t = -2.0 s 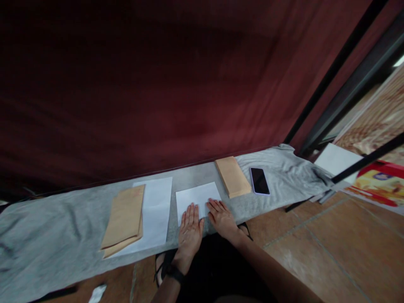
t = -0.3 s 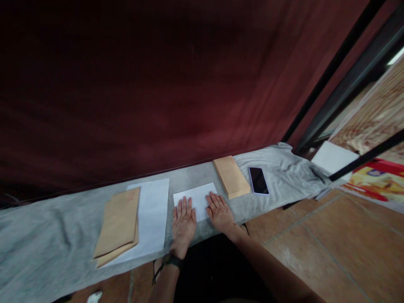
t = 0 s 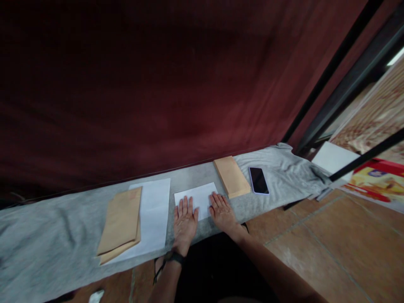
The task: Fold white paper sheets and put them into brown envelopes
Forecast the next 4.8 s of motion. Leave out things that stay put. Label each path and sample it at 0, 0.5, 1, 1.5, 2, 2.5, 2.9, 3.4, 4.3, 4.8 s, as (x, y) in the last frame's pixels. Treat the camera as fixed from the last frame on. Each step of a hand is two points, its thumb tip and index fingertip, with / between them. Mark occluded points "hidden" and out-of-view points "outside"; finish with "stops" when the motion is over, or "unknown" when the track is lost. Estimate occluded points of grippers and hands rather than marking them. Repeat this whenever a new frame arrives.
left hand: (195, 211)/(190, 199) (196, 211)/(190, 199) (195, 211)/(191, 199) (192, 212)/(186, 200) (200, 202)/(197, 191) (194, 204)/(190, 192) (194, 204)/(190, 193) (194, 205)/(188, 194) (195, 222)/(191, 209) (200, 227)/(199, 212)
right hand: (211, 208)/(210, 196) (206, 210)/(205, 199) (208, 207)/(207, 196) (204, 208)/(203, 197) (206, 208)/(206, 196) (200, 201)/(199, 192) (199, 200)/(197, 190) (207, 200)/(208, 187) (206, 199)/(208, 187) (201, 216)/(197, 205)

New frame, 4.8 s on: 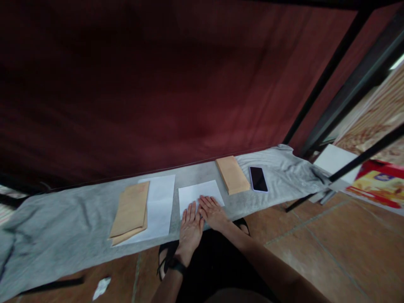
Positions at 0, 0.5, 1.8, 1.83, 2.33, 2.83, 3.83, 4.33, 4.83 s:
folded white paper sheet: (200, 199) (200, 198) (201, 199) (200, 199) (200, 197) (198, 188) (202, 200) stops
left hand: (201, 219)/(201, 206) (200, 224)/(193, 209) (200, 225)/(198, 210) (200, 225)/(198, 210) (199, 224)/(197, 210) (187, 224)/(183, 210) (208, 193)/(208, 183) (199, 191)/(195, 182) (204, 219)/(204, 204)
right hand: (202, 209)/(199, 199) (215, 213)/(215, 200) (220, 204)/(221, 196) (220, 203)/(222, 195) (216, 200)/(217, 202) (217, 194)/(209, 190) (217, 218)/(209, 210) stops

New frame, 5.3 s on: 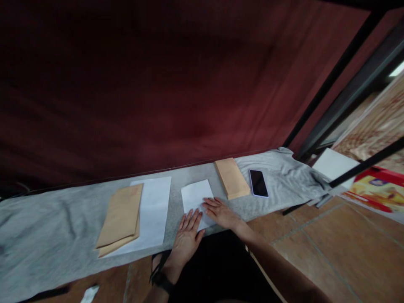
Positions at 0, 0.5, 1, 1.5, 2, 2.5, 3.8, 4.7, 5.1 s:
left hand: (202, 230)/(202, 214) (200, 230)/(201, 216) (194, 235)/(200, 229) (189, 213)/(190, 216) (188, 205)/(186, 209) (188, 202)/(184, 205) (203, 206)/(198, 194) (191, 211)/(189, 198) (200, 208)/(188, 197)
right hand: (207, 212)/(202, 206) (205, 196)/(202, 189) (222, 222)/(213, 220) (216, 205)/(216, 208) (215, 201)/(217, 202) (214, 197)/(217, 195) (206, 205)/(205, 194) (195, 212)/(193, 201) (202, 204)/(201, 194)

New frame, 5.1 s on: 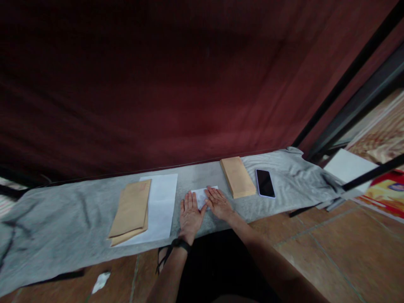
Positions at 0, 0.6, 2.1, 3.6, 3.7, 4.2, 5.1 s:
left hand: (205, 206)/(194, 193) (206, 206)/(200, 194) (215, 223)/(214, 208) (222, 207)/(223, 198) (221, 206)/(223, 198) (220, 199)/(221, 189) (196, 208)/(190, 197)
right hand: (208, 201)/(206, 192) (212, 196)/(211, 186) (216, 216)/(214, 202) (215, 222)/(213, 209) (215, 221)/(213, 209) (215, 220)/(213, 209) (217, 215)/(218, 202)

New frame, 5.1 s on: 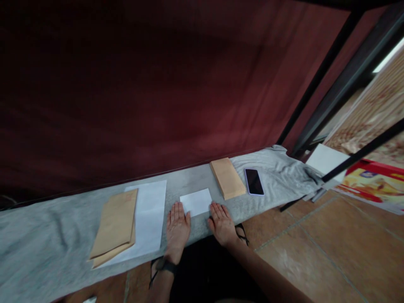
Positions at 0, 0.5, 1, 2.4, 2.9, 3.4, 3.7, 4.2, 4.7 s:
folded white paper sheet: (196, 203) (195, 204) (192, 210) (193, 205) stops
left hand: (187, 214)/(180, 203) (185, 212)/(178, 199) (171, 205)/(176, 200) (199, 216)/(191, 205) (189, 219)/(179, 208) (198, 211)/(195, 198) (196, 213)/(196, 199) (192, 211)/(188, 200) (192, 213)/(182, 202)
right hand: (209, 220)/(209, 205) (207, 216)/(207, 203) (205, 203)/(198, 202) (200, 217)/(198, 204) (206, 215)/(206, 201) (206, 210)/(205, 201) (195, 205)/(192, 196) (197, 207)/(196, 196) (204, 206)/(205, 193)

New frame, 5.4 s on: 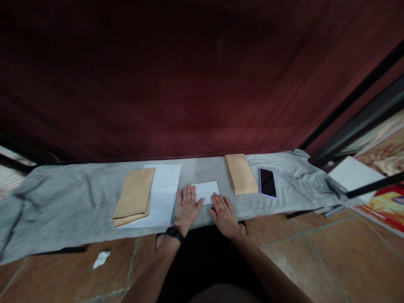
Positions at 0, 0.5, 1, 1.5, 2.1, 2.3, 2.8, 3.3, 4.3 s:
left hand: (201, 200)/(193, 187) (196, 200)/(190, 189) (210, 213)/(209, 198) (201, 216)/(194, 200) (213, 217)/(209, 201) (212, 217)/(209, 202) (206, 217)/(206, 202) (206, 219)/(199, 202) (202, 205)/(199, 193)

